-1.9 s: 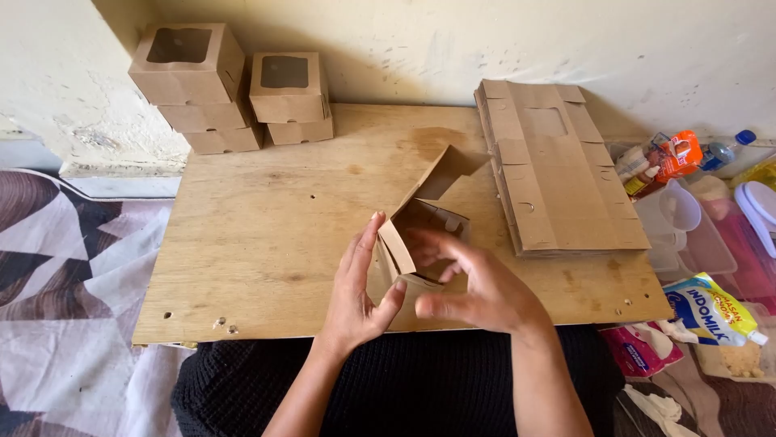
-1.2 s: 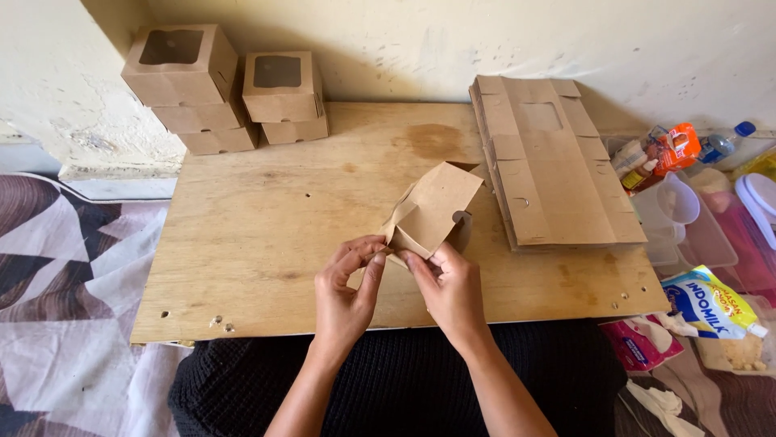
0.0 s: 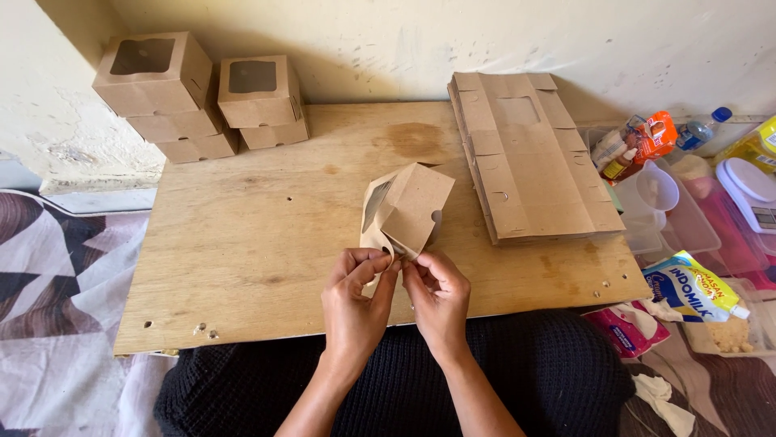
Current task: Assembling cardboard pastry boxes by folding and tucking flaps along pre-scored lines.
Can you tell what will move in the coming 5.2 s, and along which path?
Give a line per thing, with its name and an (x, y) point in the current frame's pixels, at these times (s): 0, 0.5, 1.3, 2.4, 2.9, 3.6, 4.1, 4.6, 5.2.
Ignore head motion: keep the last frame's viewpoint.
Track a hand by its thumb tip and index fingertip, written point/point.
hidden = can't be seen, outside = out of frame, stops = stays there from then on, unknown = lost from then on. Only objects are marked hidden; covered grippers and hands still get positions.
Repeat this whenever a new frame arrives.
brown cardboard pastry box with window: (405, 215) (410, 223) (404, 225) (397, 229) (397, 231) (398, 234) (409, 200) (410, 156) (414, 156)
left hand: (396, 267)/(393, 260) (404, 271)/(402, 266) (401, 269)/(396, 263) (409, 277)/(402, 274) (408, 282)/(400, 277) (398, 278)/(392, 282) (391, 233)/(389, 235) (378, 176)/(378, 172) (384, 186)/(386, 184)
right hand: (402, 267)/(397, 256) (408, 271)/(405, 261) (411, 272)/(410, 263) (410, 279)/(410, 273) (414, 283)/(413, 283) (415, 281)/(411, 275) (405, 223)/(402, 234) (394, 174)/(395, 180) (394, 185)/(396, 195)

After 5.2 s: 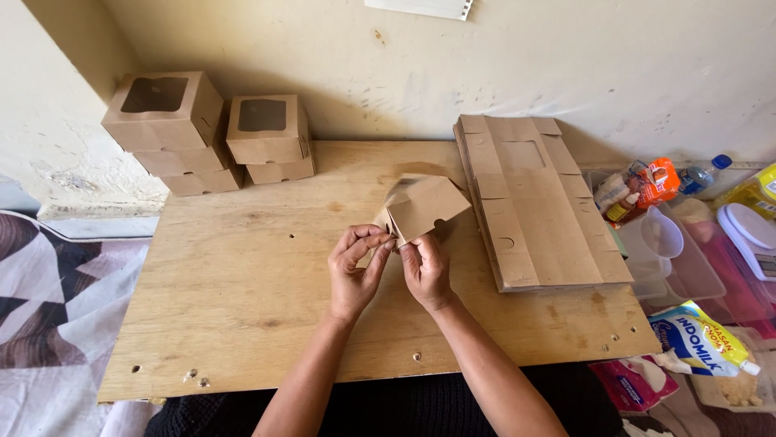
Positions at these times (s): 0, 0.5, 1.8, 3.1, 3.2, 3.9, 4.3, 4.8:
brown cardboard pastry box with window: (422, 211) (420, 224) (420, 226) (435, 233) (434, 235) (435, 242) (434, 238) (426, 241)
left hand: (391, 241)/(392, 239) (392, 251)/(375, 245) (381, 250)/(383, 255) (380, 247)/(377, 251) (377, 244)/(375, 249) (376, 252)/(375, 261) (378, 253)/(384, 243) (378, 252)/(370, 263)
right hand: (400, 239)/(402, 249) (401, 243)/(406, 253) (393, 253)/(396, 257) (394, 253)/(399, 255) (389, 251)/(397, 256) (388, 261)/(398, 251) (389, 251)/(391, 264) (389, 260)/(401, 280)

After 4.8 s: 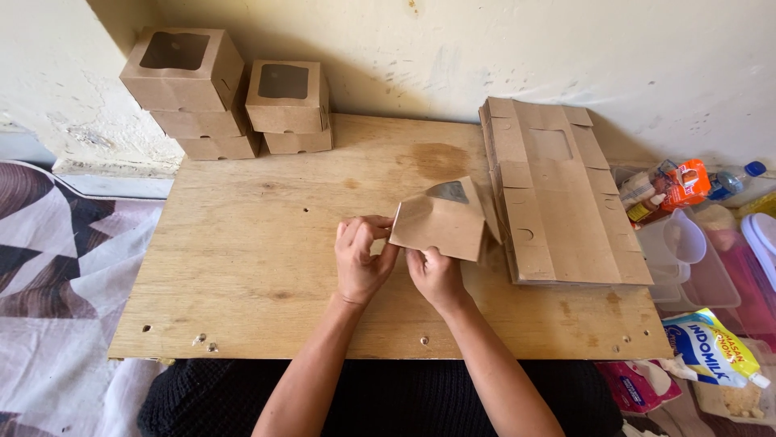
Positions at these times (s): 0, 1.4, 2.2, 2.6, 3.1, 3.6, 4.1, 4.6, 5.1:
brown cardboard pastry box with window: (445, 222) (413, 245) (388, 260) (384, 255) (382, 251) (387, 248) (392, 249) (395, 248) (399, 240)
left hand: (394, 230)/(386, 240) (352, 221)/(351, 211) (439, 294)/(411, 276) (407, 278)/(408, 296) (412, 273)/(415, 281) (415, 274)/(418, 284) (416, 276)/(420, 286) (420, 275)/(425, 286) (420, 275)/(423, 273)
right hand: (404, 238)/(416, 260) (497, 222)/(488, 220) (443, 261)/(447, 250) (442, 262)/(441, 256) (434, 265)/(432, 258) (429, 263)/(423, 264) (429, 266)/(427, 268) (432, 267)/(432, 269) (430, 264)/(435, 272)

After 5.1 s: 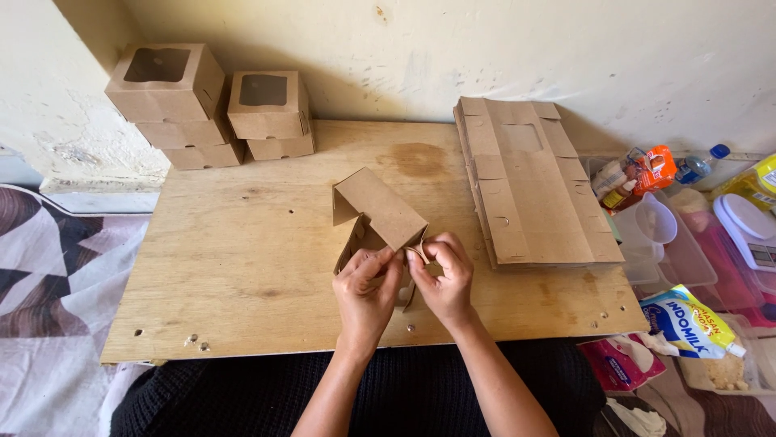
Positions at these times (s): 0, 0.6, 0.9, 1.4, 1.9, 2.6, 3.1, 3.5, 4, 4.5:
brown cardboard pastry box with window: (378, 225) (382, 223) (380, 222) (374, 221) (370, 233) (369, 239) (372, 232) (368, 247) (376, 248) (386, 247)
left hand: (398, 256)/(401, 253) (397, 256)/(403, 250) (399, 256)/(407, 249) (393, 253)/(395, 248) (399, 259)/(409, 253) (393, 259)/(397, 264) (396, 261)/(395, 263) (400, 261)/(395, 272) (407, 262)/(403, 271) (409, 261)/(409, 274)
right hand: (409, 247)/(413, 254) (410, 249)/(416, 258) (409, 247)/(416, 257) (408, 254)/(414, 265) (415, 254)/(418, 266) (411, 256)/(413, 262) (406, 265)/(409, 263) (415, 258)/(417, 262) (417, 254)/(425, 261) (423, 262)/(433, 268)

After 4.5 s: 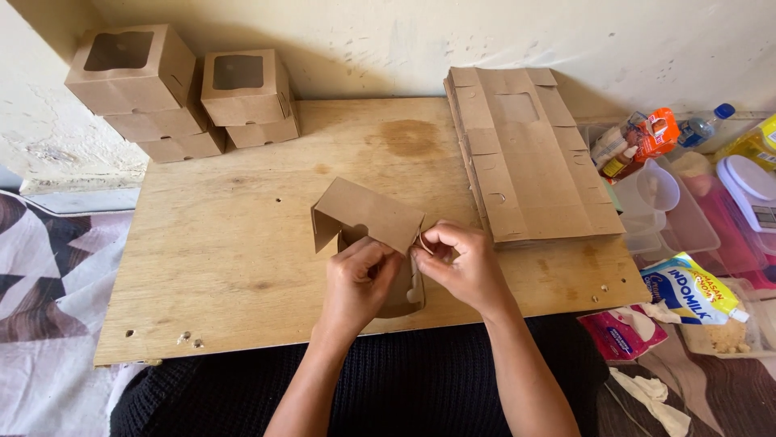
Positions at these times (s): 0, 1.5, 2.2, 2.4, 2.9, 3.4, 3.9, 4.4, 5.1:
brown cardboard pastry box with window: (371, 239) (360, 252) (367, 255) (357, 247) (356, 253) (370, 246) (381, 268) (381, 274) (374, 276)
left hand: (396, 253)/(397, 266) (396, 268)/(388, 272) (385, 267)/(366, 281) (375, 259)/(365, 274) (321, 242)/(291, 196) (314, 242)/(329, 205) (308, 276)/(342, 225) (312, 284)/(345, 239) (360, 313)/(338, 247)
right hand: (411, 253)/(422, 259) (386, 271)/(396, 207) (388, 268)/(398, 207) (377, 267)/(396, 209) (382, 254)/(394, 196) (418, 231)/(402, 191) (431, 267)/(408, 224) (434, 286)/(411, 259) (435, 285)/(399, 273)

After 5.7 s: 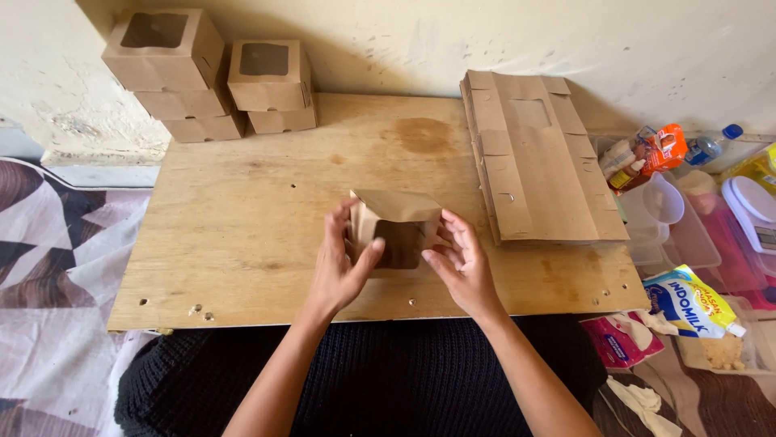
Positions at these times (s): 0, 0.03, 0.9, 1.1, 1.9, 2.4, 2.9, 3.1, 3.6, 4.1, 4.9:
brown cardboard pastry box with window: (394, 231) (390, 228) (406, 223) (407, 224) (380, 174) (300, 95) (265, 40) (266, 40) (267, 40) (268, 50) (268, 50)
left hand: (387, 246)/(359, 195) (382, 237)/(356, 189) (390, 204)/(385, 183) (390, 204)/(383, 187) (341, 194)/(302, 159) (283, 152)/(261, 120) (258, 98)/(218, 58) (262, 102)/(224, 59) (278, 102)/(234, 62) (349, 160)/(333, 121) (517, 249)/(522, 224)
right hand: (424, 252)/(444, 208) (422, 251)/(442, 208) (405, 207)/(425, 182) (405, 207)/(425, 185) (405, 193)/(420, 174) (318, 114)/(339, 95) (275, 61)/(302, 50) (275, 57)/(301, 48) (277, 63)/(302, 45) (343, 131)/(358, 101) (543, 246)/(544, 214)

